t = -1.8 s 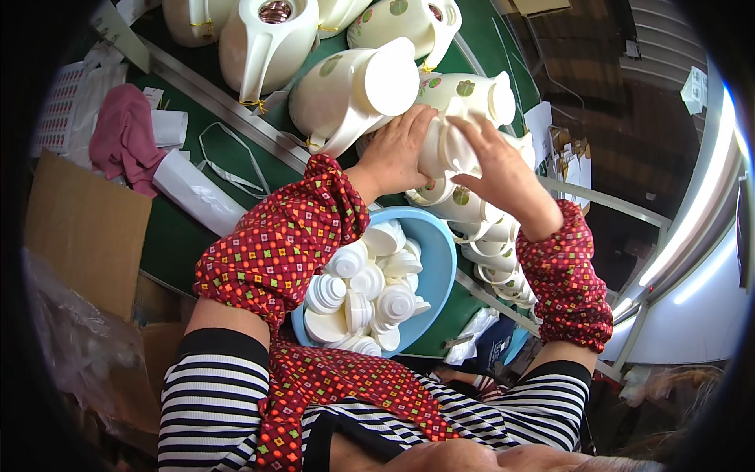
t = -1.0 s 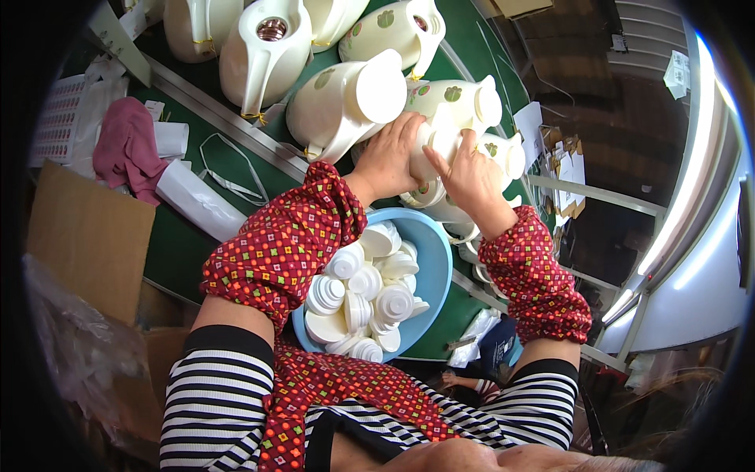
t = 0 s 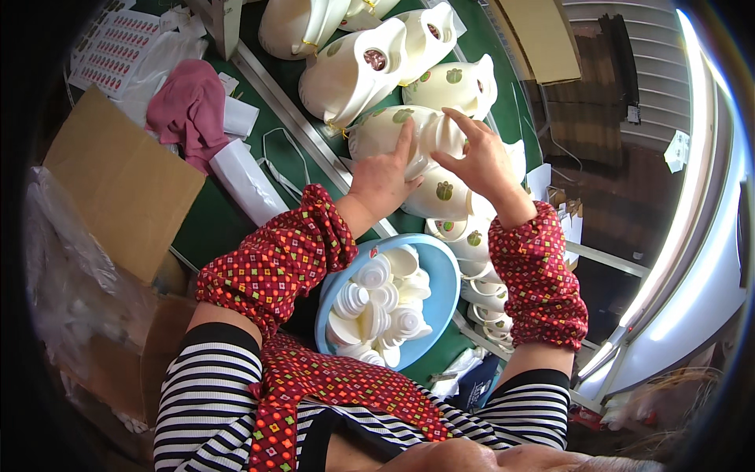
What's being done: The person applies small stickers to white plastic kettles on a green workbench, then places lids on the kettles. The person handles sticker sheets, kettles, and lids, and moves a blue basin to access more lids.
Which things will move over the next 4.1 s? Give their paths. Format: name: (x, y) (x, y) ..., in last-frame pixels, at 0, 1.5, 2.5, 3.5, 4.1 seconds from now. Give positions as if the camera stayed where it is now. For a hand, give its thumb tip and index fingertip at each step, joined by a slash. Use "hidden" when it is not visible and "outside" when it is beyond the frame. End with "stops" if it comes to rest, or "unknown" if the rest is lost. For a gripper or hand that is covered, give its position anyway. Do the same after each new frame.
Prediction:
white screw lid: (449, 138) (421, 130) (431, 130) (464, 174) (464, 174)
white kettle with green stickers: (401, 139) (389, 139) (407, 144) (419, 167) (419, 167)
smartphone: hidden hidden (635, 252) hidden (660, 204)
left hand: (416, 181)/(406, 119) (398, 165)/(383, 110) (402, 165)/(384, 111) (666, 338)/(687, 300) (667, 323)/(700, 285)
right hand: (439, 156)/(444, 112) (397, 144)/(432, 114) (394, 131)/(427, 115) (435, 319)/(441, 296) (484, 371)/(500, 357)

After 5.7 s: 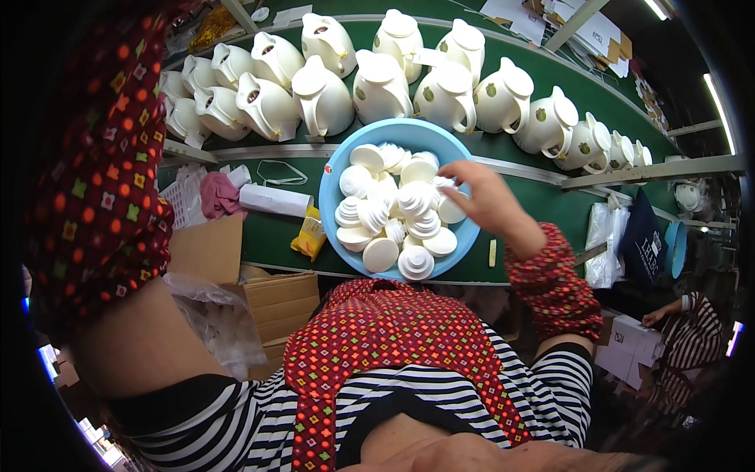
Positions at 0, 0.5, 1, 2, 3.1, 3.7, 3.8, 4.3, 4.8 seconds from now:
white screw lid: (442, 189) (407, 197) (405, 109) (329, 20) (329, 20) (337, 20) (333, 20) (338, 22) (339, 24)
white screw lid: hidden hidden (383, 202) (241, 87) (240, 87) (240, 87) (242, 86) (239, 89) (237, 97)
right hand: (442, 191)/(440, 177) (410, 212)/(398, 183) (416, 89)/(398, 90) (316, 30)/(329, 14) (334, 32)/(319, 18) (332, 29)/(329, 7) (331, 34)/(320, 13) (309, 30)/(348, 18) (260, 102)/(259, 83)

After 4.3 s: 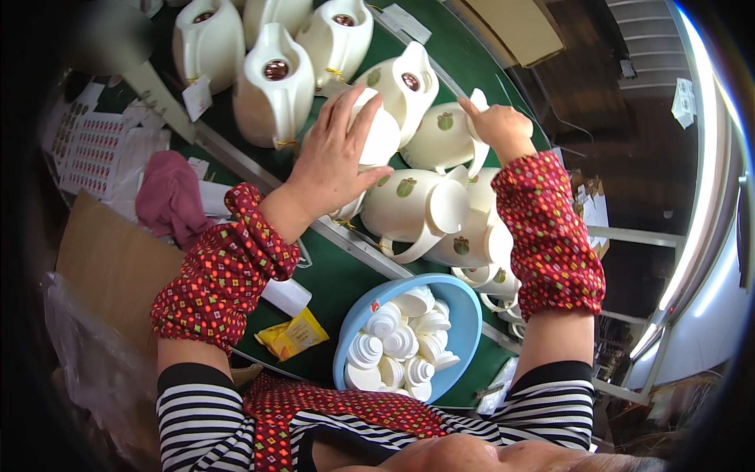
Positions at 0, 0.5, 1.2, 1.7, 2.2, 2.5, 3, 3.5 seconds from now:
white screw lid: (375, 135) (350, 129) (362, 139) (355, 146) (367, 148) (376, 148) stops
white screw lid: hidden hidden hidden hidden hidden hidden (409, 302) (429, 82)
white screw lid: hidden hidden hidden hidden hidden hidden (377, 299) (332, 122)
white kettle with green stickers: (348, 159) (328, 154) (336, 160) (335, 160) (344, 151) (346, 168) stops
left hand: (383, 170)/(378, 96) (372, 185)/(326, 111) (376, 183)/(334, 117) (373, 184)/(332, 115) (371, 182)/(339, 120) (381, 329)/(390, 302) (376, 336)/(379, 316) (350, 153)/(334, 90)
right hand: (456, 101)/(489, 124) (354, 153)/(364, 112) (373, 146)/(386, 107) (366, 169)/(336, 114) (342, 121)/(361, 121) (413, 282)/(429, 265) (410, 309)/(410, 287) (442, 85)/(444, 76)

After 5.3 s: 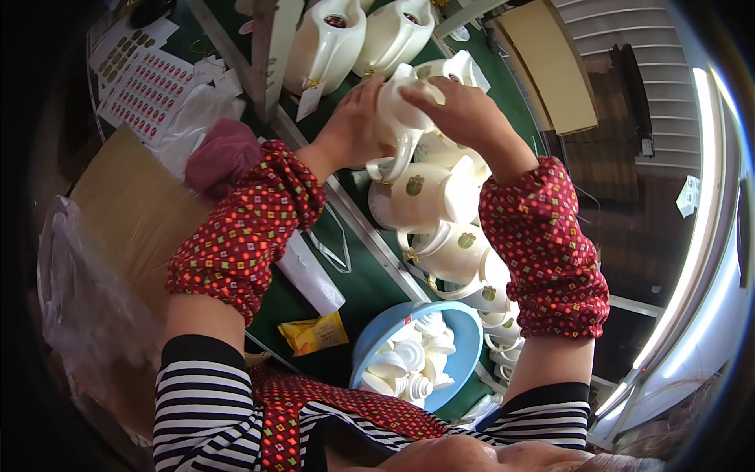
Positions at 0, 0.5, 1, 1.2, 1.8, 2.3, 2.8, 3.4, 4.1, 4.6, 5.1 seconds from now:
white screw lid: hidden hidden hidden hidden hidden (423, 336) (434, 327) (460, 74) (458, 83) (459, 82) (444, 67)
white screw lid: hidden hidden hidden hidden hidden (387, 376) (402, 180) (340, 19) (351, 24) (350, 23) (341, 23)
white kettle with green stickers: (387, 120) (390, 123) (391, 129) (390, 125) (373, 135) stops
left hand: (390, 146)/(377, 74) (396, 150)/(386, 83) (396, 153)/(388, 88) (394, 150)/(384, 84) (372, 140)/(383, 94) (370, 374)/(387, 350) (406, 186)/(386, 149) (331, 16)/(321, 1) (354, 39)/(356, 4) (352, 48)/(356, 5) (357, 53)/outside
right hand: (417, 99)/(440, 87) (405, 124)/(418, 77) (410, 127)/(416, 82) (418, 133)/(405, 78) (379, 88)/(409, 91) (401, 341)/(418, 332) (427, 348)/(435, 310) (446, 91)/(459, 65) (460, 102)/(465, 67) (450, 94)/(457, 70) (421, 59)/(441, 54)

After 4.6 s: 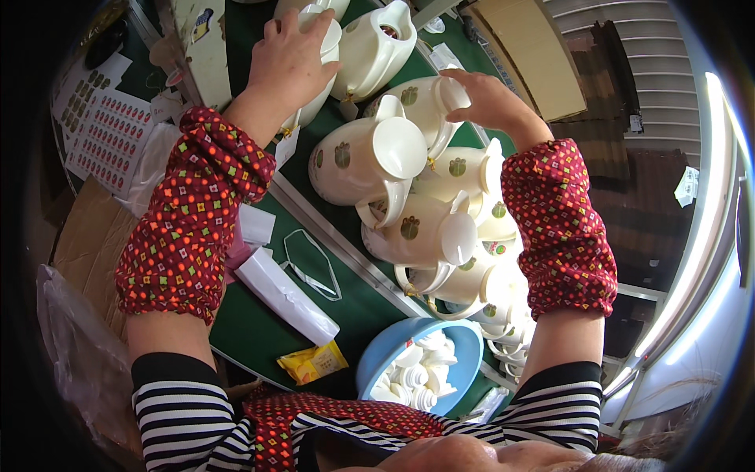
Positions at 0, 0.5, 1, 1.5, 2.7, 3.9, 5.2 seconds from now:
white screw lid: (453, 97) (439, 83) hidden hidden hidden (468, 115) (468, 115)
white screw lid: (322, 35) (311, 38) (313, 43) (320, 50) hidden (325, 56) (325, 56)
white screw lid: hidden hidden hidden hidden hidden (432, 373) outside
white screw lid: hidden hidden hidden hidden hidden (440, 342) (409, 28)
left hand: (327, 62)/(327, 12) (333, 69)/(293, 1) (338, 82)/(295, 43) (333, 81)/(319, 63) (329, 78)/(289, 48) (419, 388)/(442, 349) (416, 85)/(397, 41)
right hand: (441, 106)/(446, 76) (406, 68)/(427, 59) (332, 61)/(305, 27) (320, 65)/(307, 24) (288, 50)/(303, 30) (436, 353)/(435, 335) (407, 48)/(402, 12)

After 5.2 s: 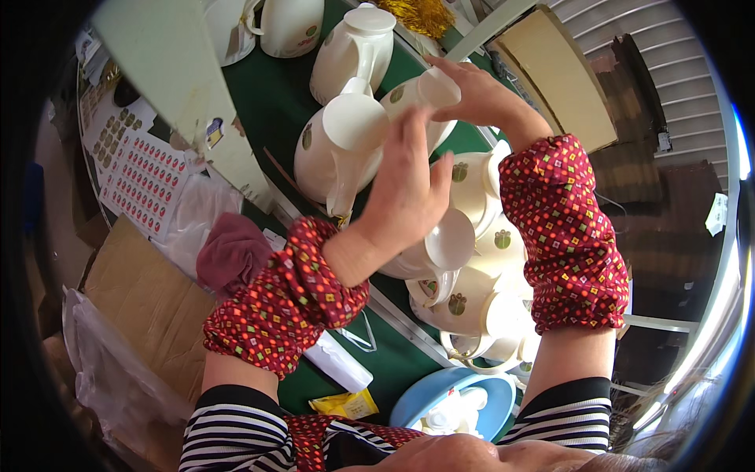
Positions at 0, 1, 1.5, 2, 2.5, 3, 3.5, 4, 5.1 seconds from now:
white screw lid: (369, 20) (369, 20) (369, 20) (369, 20) (369, 20) hidden hidden hidden (364, 35)
white screw lid: (440, 88) (444, 97) (441, 94) (442, 93) (451, 101) (448, 109) (445, 117) stops
left hand: (450, 151)/(429, 104) (440, 148)/(436, 170) (438, 149)/(439, 170) (448, 147)/(448, 168) (449, 152)/(448, 171) (413, 153)/(406, 109) (415, 157)/(401, 118) (415, 154)/(398, 117) (391, 89)/(394, 96)
right hand: (441, 103)/(433, 61) (433, 108)/(445, 74) (435, 97)/(455, 83) (440, 88)/(448, 83) (435, 90)/(459, 82) (351, 30)/(389, 26) (387, 48)/(360, 24) (365, 52)/(382, 35) (398, 53)/(361, 32)

